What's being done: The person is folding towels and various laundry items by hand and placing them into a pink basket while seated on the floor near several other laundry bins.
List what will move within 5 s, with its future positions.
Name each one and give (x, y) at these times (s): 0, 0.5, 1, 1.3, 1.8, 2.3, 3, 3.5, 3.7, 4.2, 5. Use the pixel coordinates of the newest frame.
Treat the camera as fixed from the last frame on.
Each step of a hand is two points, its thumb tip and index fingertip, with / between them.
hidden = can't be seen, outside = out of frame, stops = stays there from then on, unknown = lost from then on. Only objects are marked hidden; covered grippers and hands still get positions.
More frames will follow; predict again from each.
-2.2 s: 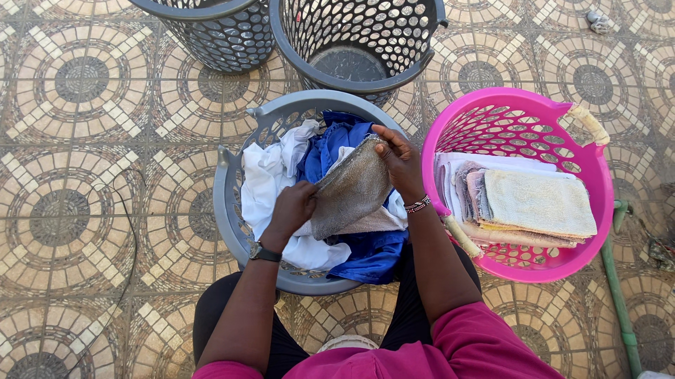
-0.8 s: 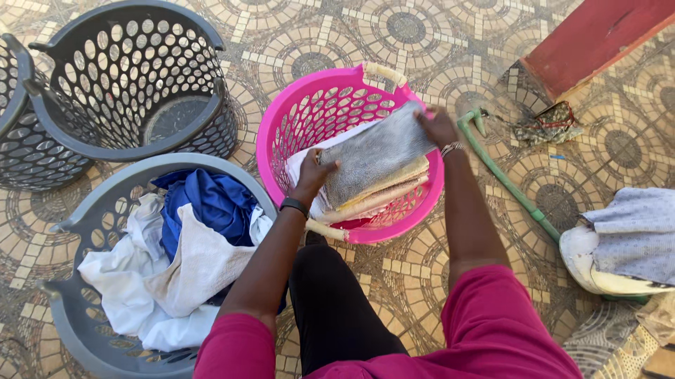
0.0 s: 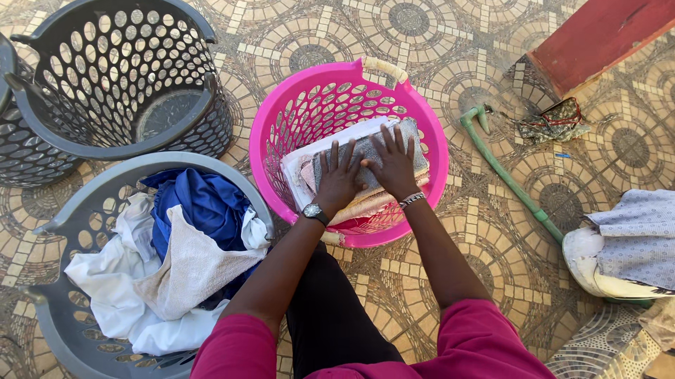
cream white towel: (193, 265) (193, 265) (193, 265) (183, 270) (160, 250) (104, 249) (86, 286) (115, 274) (100, 301) (136, 326) (128, 265)
left hand: (368, 190)/(363, 158) (364, 198)/(356, 168) (184, 290)/(183, 274) (149, 305)/(134, 297) (139, 273)/(144, 274) (63, 303)/(49, 288) (39, 314)/(50, 277) (67, 274)/(65, 271) (179, 283)/(168, 286) (118, 259)/(121, 275) (12, 303)/(2, 312)
right hand: (361, 164)/(372, 141) (357, 174)/(380, 144) (290, 209)/(296, 189) (191, 265)/(215, 243) (159, 219)/(157, 216) (137, 228)/(134, 205) (117, 228)/(109, 215) (132, 229)/(139, 233) (142, 237)/(152, 257) (119, 270)/(119, 285) (187, 180)/(186, 182)

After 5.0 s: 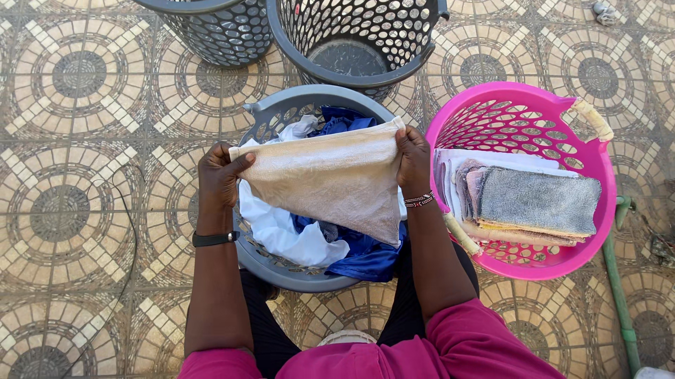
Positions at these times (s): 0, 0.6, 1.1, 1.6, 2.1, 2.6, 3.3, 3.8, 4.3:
cream white towel: (332, 179) (325, 167) (326, 172) (324, 142) (316, 166) (322, 166) (324, 170) (335, 186) (306, 162)
left hand: (252, 160)/(240, 163) (276, 166)/(271, 146) (279, 172)/(272, 155) (291, 166)/(285, 144) (328, 173)/(317, 174) (286, 161)/(284, 148) (310, 174)/(302, 157) (382, 216)/(370, 212) (310, 165)/(311, 159)
right hand: (403, 135)/(399, 136) (370, 161)/(366, 153) (379, 155)/(379, 130) (364, 155)/(365, 141) (327, 202)/(318, 188) (366, 152)/(352, 150) (372, 149)/(362, 158) (334, 184)/(334, 181) (333, 172)/(320, 172)

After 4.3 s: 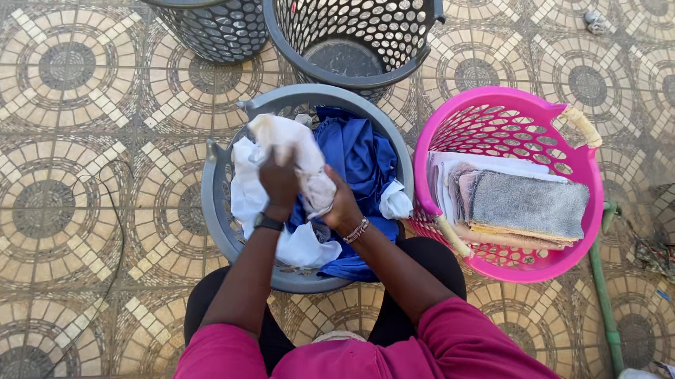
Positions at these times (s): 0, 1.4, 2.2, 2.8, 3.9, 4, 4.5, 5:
cream white towel: (298, 158) (309, 149) (346, 167) (307, 165) (295, 178) (292, 175) (276, 170) (275, 164)
left hand: (303, 161)/(303, 156) (250, 154)/(237, 138) (347, 202)/(340, 171) (312, 164)/(309, 146) (264, 157)/(262, 157) (244, 153)/(241, 153) (176, 143)/(169, 147) (179, 143)/(167, 143)
right hand: (326, 169)/(312, 168) (373, 149)/(381, 135) (362, 144)/(359, 138) (330, 166)/(318, 148) (316, 193)/(312, 175) (326, 190)/(323, 176) (351, 167)/(351, 150) (354, 168)/(359, 157)

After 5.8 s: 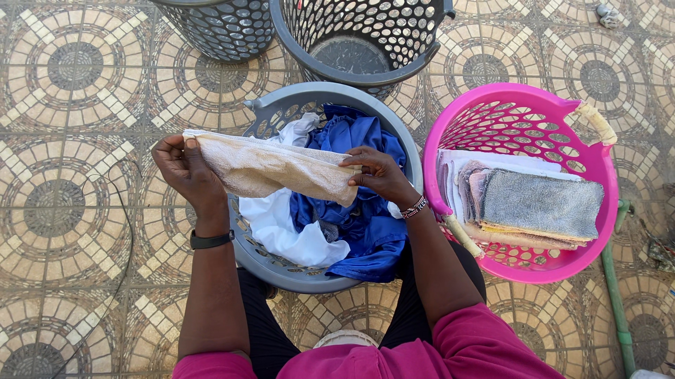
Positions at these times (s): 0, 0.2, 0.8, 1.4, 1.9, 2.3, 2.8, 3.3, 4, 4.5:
cream white towel: (276, 168) (275, 172) (292, 164) (317, 170) (334, 149) (410, 198) (377, 211) (389, 200) (352, 234) (305, 196)
left hand: (185, 143)/(176, 145) (194, 144)/(185, 146) (203, 146)/(197, 145) (234, 145)/(224, 141) (275, 161)/(269, 159) (425, 288)/(426, 288) (401, 232)/(392, 184) (433, 291)/(454, 273) (324, 180)/(311, 177) (245, 158)/(234, 157)
right hand: (347, 184)/(342, 166) (340, 202)/(338, 190) (370, 154)/(375, 140) (392, 140)/(398, 142) (412, 134)/(417, 135) (454, 135)/(456, 135) (421, 163)/(431, 148) (389, 176)/(388, 141) (334, 157)/(312, 160) (347, 168)/(315, 175)

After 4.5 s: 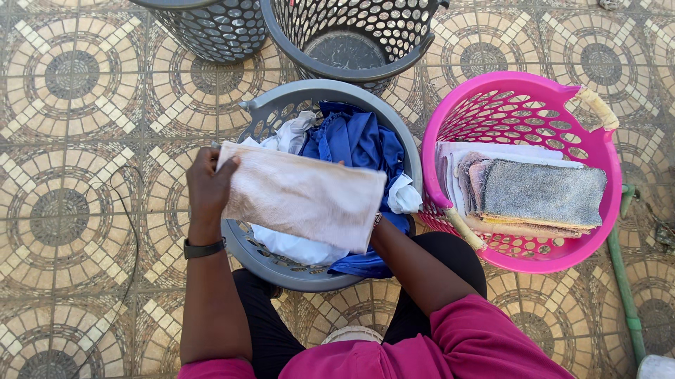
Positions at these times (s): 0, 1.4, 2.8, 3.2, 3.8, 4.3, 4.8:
cream white towel: (303, 197) (511, 209) (558, 190) (543, 195) stops
left hand: (239, 162)/(229, 162) (422, 180)/(420, 178) (547, 229)/(545, 184) (538, 229)/(535, 184) (504, 225)/(508, 185) (308, 206)/(298, 190) (278, 194)/(270, 183)
right hand: (342, 167)/(311, 175) (584, 203)/(592, 177) (548, 197)/(554, 177) (559, 188)/(578, 176) (560, 189)/(586, 178) (424, 171)/(432, 157) (327, 231)/(336, 231)

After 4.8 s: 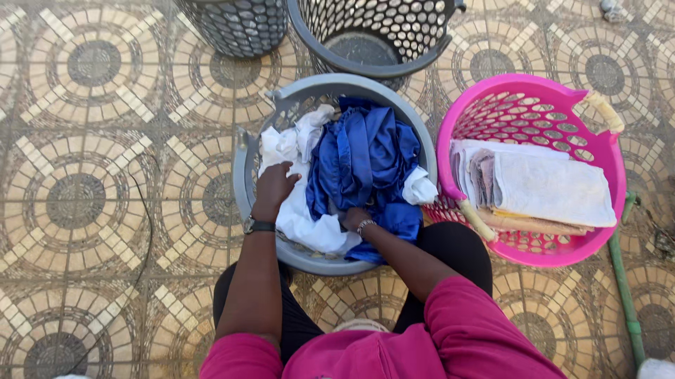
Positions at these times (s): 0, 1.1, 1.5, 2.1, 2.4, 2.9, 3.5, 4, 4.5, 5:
dark purple-grey cloth: (341, 218) (345, 159) (331, 138) (333, 155) (322, 138) (333, 147) (343, 156) (344, 159) (343, 175) (341, 185)
pale pink cloth: hidden (386, 202) (353, 194) stops
left hand: (298, 179)/(290, 168) (324, 142)/(330, 152) (256, 130)/(267, 136) (282, 146)/(280, 148) (251, 139)/(249, 140) (273, 144)/(255, 124) (293, 150)/(287, 142) (281, 145)/(281, 148) (296, 142)/(301, 149) (310, 146)/(313, 154)
right hand: (340, 221)/(348, 222) (362, 160)/(361, 148) (399, 131)/(390, 125) (371, 148)/(372, 145) (392, 136)/(398, 134) (390, 138)/(402, 135) (394, 129)/(394, 134) (401, 130)/(399, 135) (363, 152)/(367, 144) (329, 174)/(329, 177)

